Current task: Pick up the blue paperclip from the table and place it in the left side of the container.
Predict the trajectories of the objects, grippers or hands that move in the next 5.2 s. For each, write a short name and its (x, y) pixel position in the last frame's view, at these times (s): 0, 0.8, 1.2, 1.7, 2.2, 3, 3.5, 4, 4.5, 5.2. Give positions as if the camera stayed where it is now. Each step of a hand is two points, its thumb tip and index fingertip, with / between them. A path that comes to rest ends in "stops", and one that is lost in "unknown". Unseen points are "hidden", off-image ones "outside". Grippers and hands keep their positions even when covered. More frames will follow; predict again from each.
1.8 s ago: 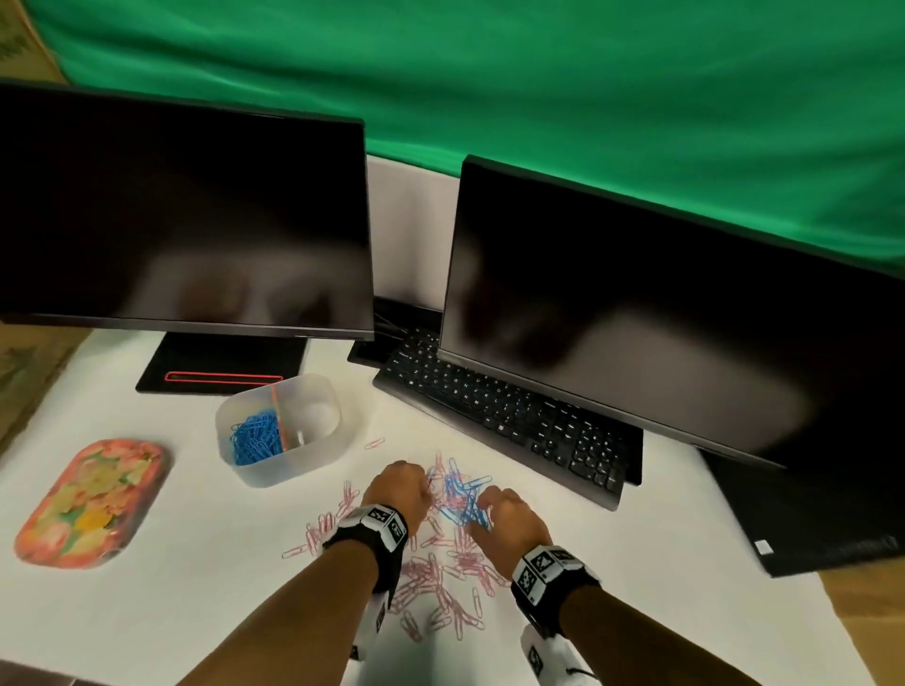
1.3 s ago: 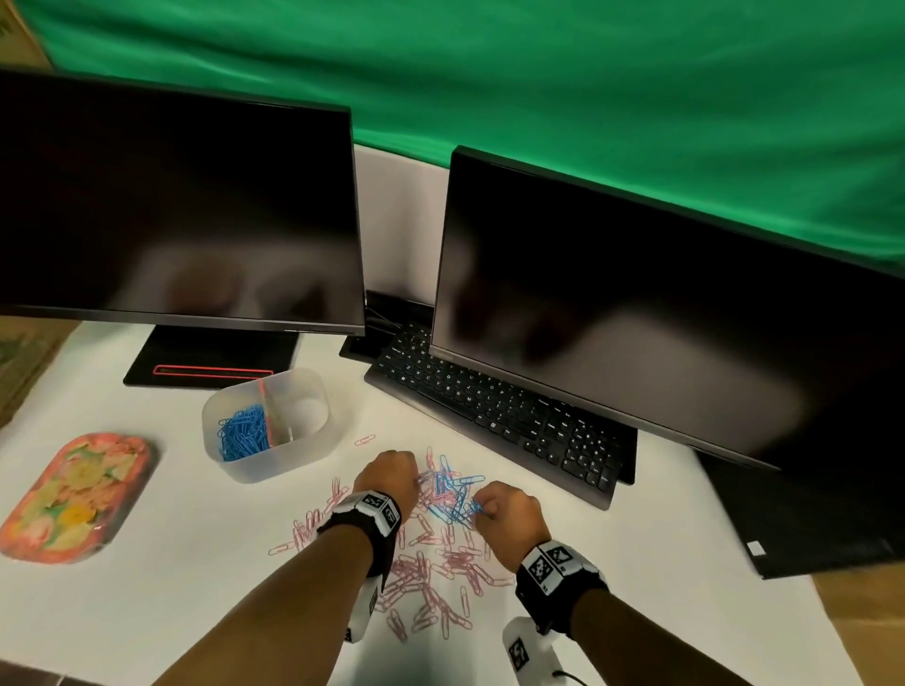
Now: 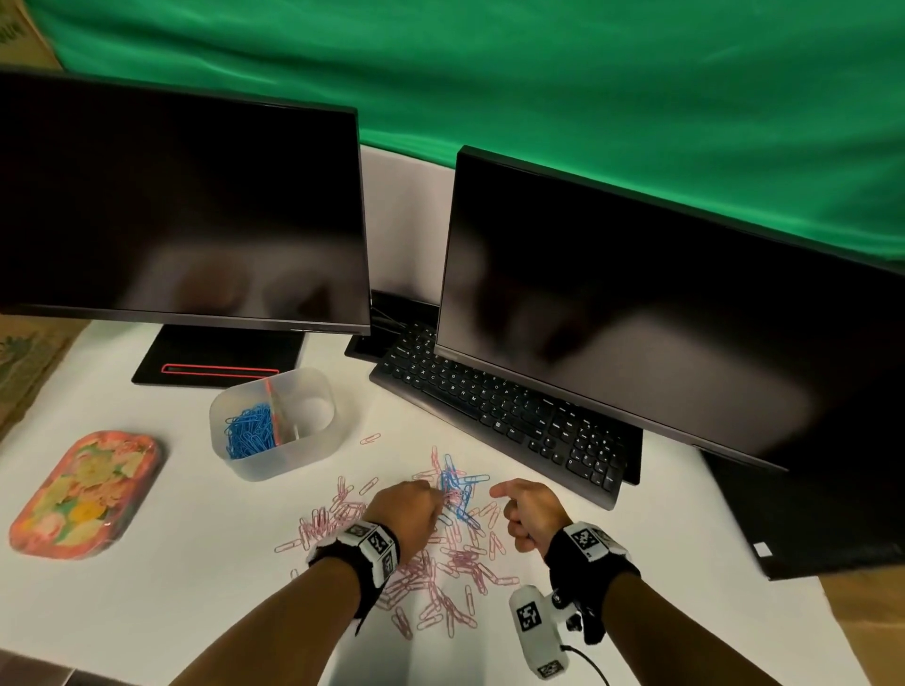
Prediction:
bunch of blue paperclips: hidden hidden hidden hidden hidden (240, 469) (201, 427) hidden hidden hidden
bunch of blue paperclips: hidden hidden hidden hidden (503, 491) (295, 421) hidden hidden hidden hidden
left hand: (428, 507)/(436, 508) (422, 516)/(426, 512) (411, 478)/(431, 473) (449, 475)/(433, 475) (427, 475)/(423, 484) (257, 470)/(269, 483) (215, 439)/(232, 438) (214, 414)/(229, 401) (378, 466)/(391, 465) (439, 495)/(439, 485)
right hand: (514, 498)/(493, 498) (497, 488)/(490, 490) (479, 481)/(483, 476) (510, 485)/(518, 488) (497, 487)/(513, 485) (288, 417)/(293, 417) (271, 409)/(270, 412) (256, 394)/(259, 394) (492, 455)/(473, 464) (474, 507)/(467, 504)

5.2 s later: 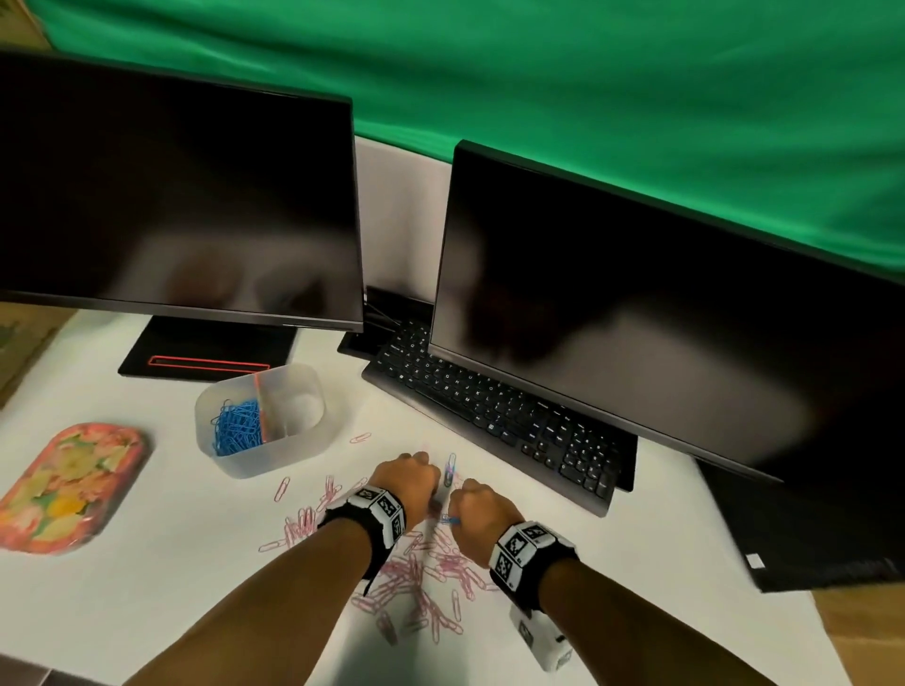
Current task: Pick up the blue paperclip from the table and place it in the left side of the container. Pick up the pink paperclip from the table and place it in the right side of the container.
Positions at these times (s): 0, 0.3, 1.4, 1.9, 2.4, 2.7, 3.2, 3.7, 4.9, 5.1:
bunch of blue paperclips: (451, 518) (460, 501) (500, 501) (525, 520) (516, 518) (495, 511) (376, 460) hidden hidden hidden
bunch of blue paperclips: (450, 471) (450, 471) (450, 471) (448, 461) (446, 451) (435, 443) (282, 449) hidden hidden hidden
left hand: (429, 497)/(429, 487) (415, 488)/(423, 490) (437, 459)/(442, 458) (445, 458)/(439, 456) (445, 445)/(449, 447) (431, 439)/(434, 441) (286, 421)/(300, 419) (202, 370)/(220, 389) (334, 564)/(366, 514) (324, 533)/(309, 468)
right hand: (464, 511)/(457, 507) (460, 508)/(460, 512) (496, 491)/(497, 487) (511, 508)/(514, 508) (502, 509)/(506, 509) (480, 501)/(485, 499) (355, 443)/(349, 443) (222, 392)/(217, 394) (385, 558)/(368, 508) (421, 505)/(423, 451)

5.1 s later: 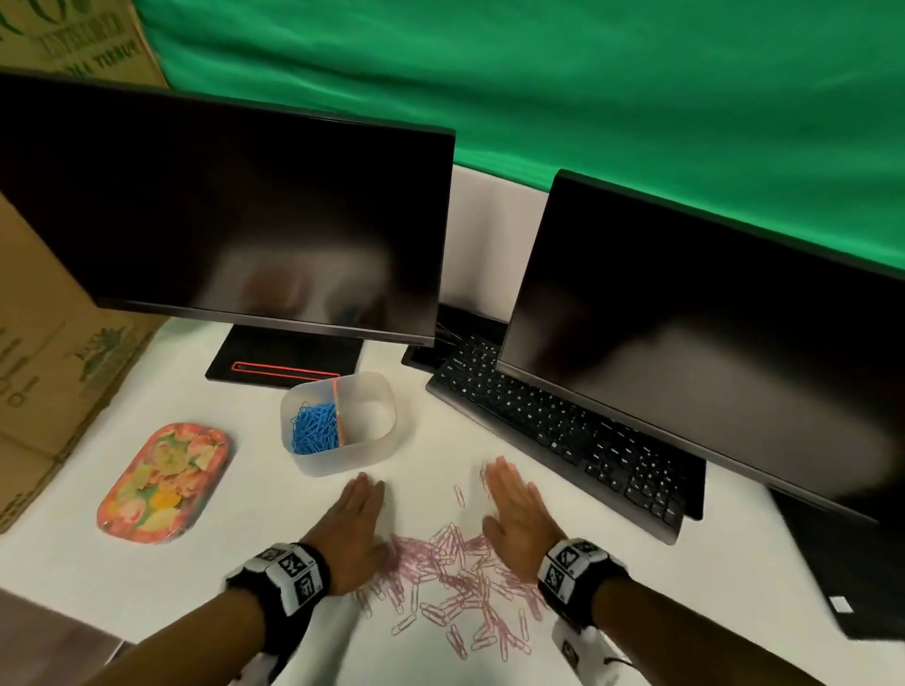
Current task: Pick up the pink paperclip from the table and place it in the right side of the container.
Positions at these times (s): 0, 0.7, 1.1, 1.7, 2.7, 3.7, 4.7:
clear divided plastic container: (339, 423) (339, 423) (339, 423) (339, 423) (339, 423) (339, 423) (357, 461)
bunch of pink paperclips: (450, 573) (450, 573) (462, 573) (460, 577) (465, 550) (485, 532) (401, 442)
left hand: (397, 542)/(380, 477) (379, 625)/(354, 517) (428, 653)/(449, 542) (422, 616)/(410, 604) (448, 548)/(460, 546) (382, 410)/(374, 392) (388, 491)/(406, 480)
right hand: (488, 521)/(489, 467) (549, 585)/(570, 527) (472, 604)/(478, 536) (470, 651)/(474, 635) (477, 558)/(466, 548) (472, 546)/(468, 533) (386, 461)/(384, 450)

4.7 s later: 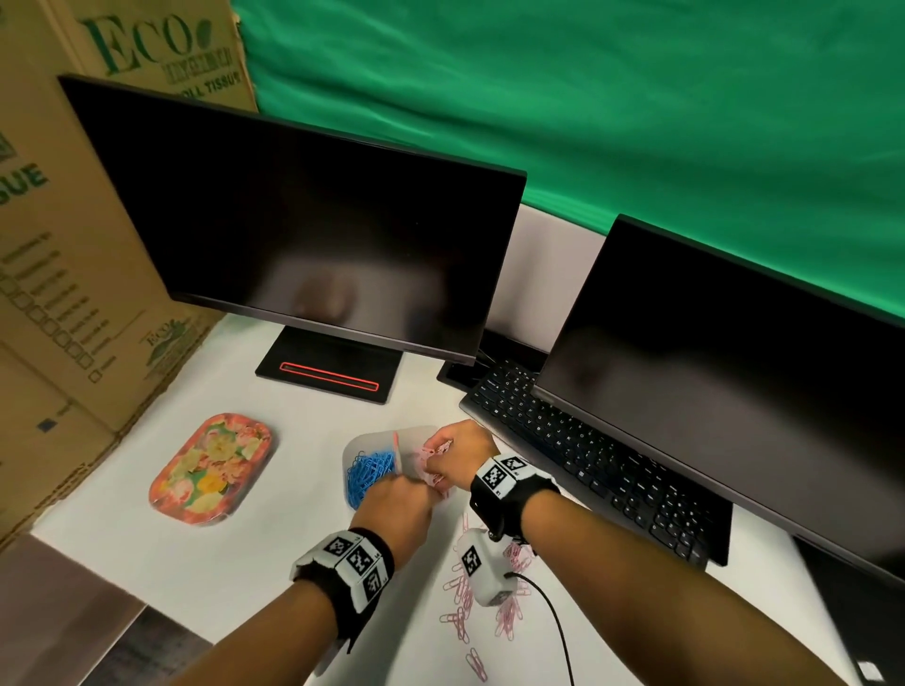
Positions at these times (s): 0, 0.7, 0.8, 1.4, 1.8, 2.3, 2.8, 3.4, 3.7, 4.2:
bunch of pink paperclips: hidden hidden hidden (486, 597) (495, 604) (492, 587) (494, 571) (447, 456) (425, 441) hidden
bunch of pink paperclips: hidden hidden hidden (498, 605) (515, 614) (506, 589) (515, 573) (500, 497) (453, 436) hidden
left hand: (423, 499)/(438, 491) (427, 488)/(442, 474) (436, 502)/(449, 479) (487, 666)/(478, 555) (489, 673)/(481, 548) (488, 592)/(492, 577) (488, 581)/(502, 576) (454, 470)/(460, 459) (430, 454)/(431, 440) (411, 487)/(426, 487)
right hand: (424, 470)/(422, 459) (476, 548)/(458, 503) (474, 578)/(455, 529) (516, 617)/(506, 555) (512, 684)/(533, 574) (504, 593)/(494, 578) (511, 578)/(509, 590) (490, 509)/(493, 516) (442, 451)/(446, 451) (488, 460)/(472, 446)

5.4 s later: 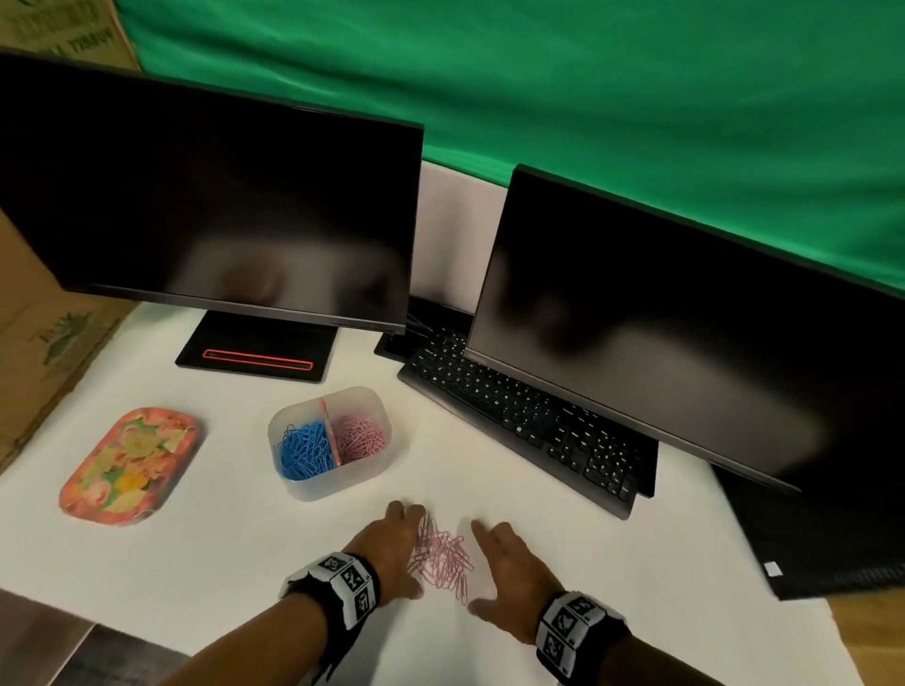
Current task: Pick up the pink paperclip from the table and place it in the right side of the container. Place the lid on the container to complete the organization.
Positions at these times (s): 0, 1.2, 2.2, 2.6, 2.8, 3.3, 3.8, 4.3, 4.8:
bunch of pink paperclips: (443, 557) (439, 496) hidden hidden hidden hidden hidden hidden hidden
small bunch of pink paperclips: hidden (433, 553) (433, 553) (433, 553) (436, 555) (432, 549) (448, 544) (393, 418) hidden
left hand: (421, 589)/(420, 510) (431, 510)/(441, 510) (385, 495)/(392, 485) (414, 583)/(420, 525) (416, 554)/(423, 539) (425, 542)/(425, 537) (406, 544)/(412, 532) (372, 466)/(380, 470) (311, 411)/(317, 406)
right hand: (469, 597)/(474, 515) (438, 503)/(431, 502) (446, 522)/(419, 485) (463, 557)/(460, 499) (439, 582)/(446, 533) (438, 546)/(435, 539) (450, 544)/(452, 548) (392, 419)/(392, 424) (392, 406)/(388, 407)

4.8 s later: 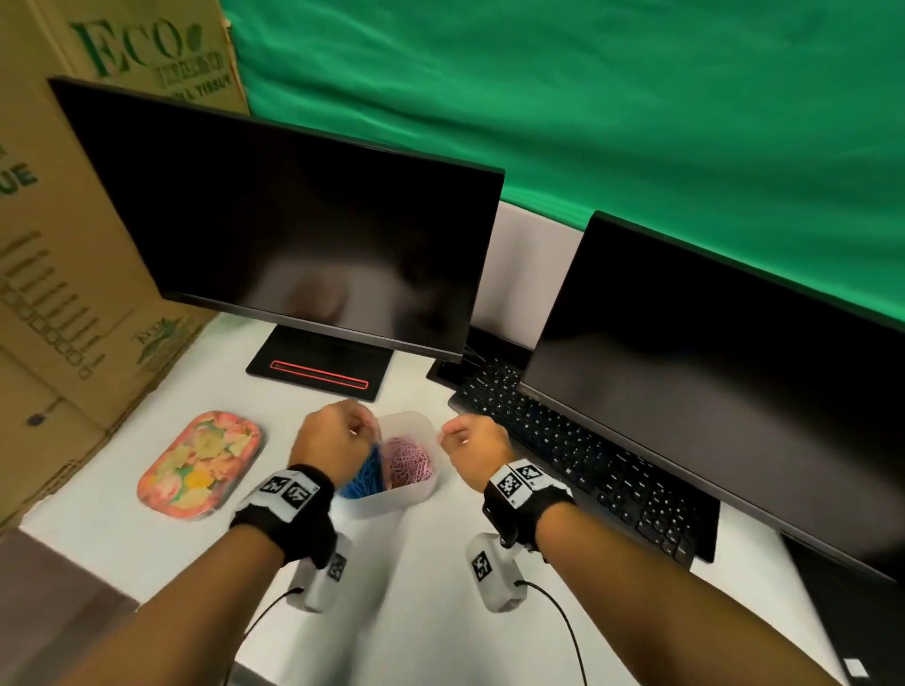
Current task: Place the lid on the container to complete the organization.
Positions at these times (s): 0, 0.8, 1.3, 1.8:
colourful floral lid: (199, 464) (253, 410) (394, 441) (394, 447)
left hand: (369, 431)/(375, 428) (269, 466)/(227, 405) (368, 497)/(384, 409) (368, 504)/(384, 418)
right hand: (446, 435)/(441, 435) (450, 442)/(453, 429) (441, 429)/(433, 448) (433, 452)/(431, 448)

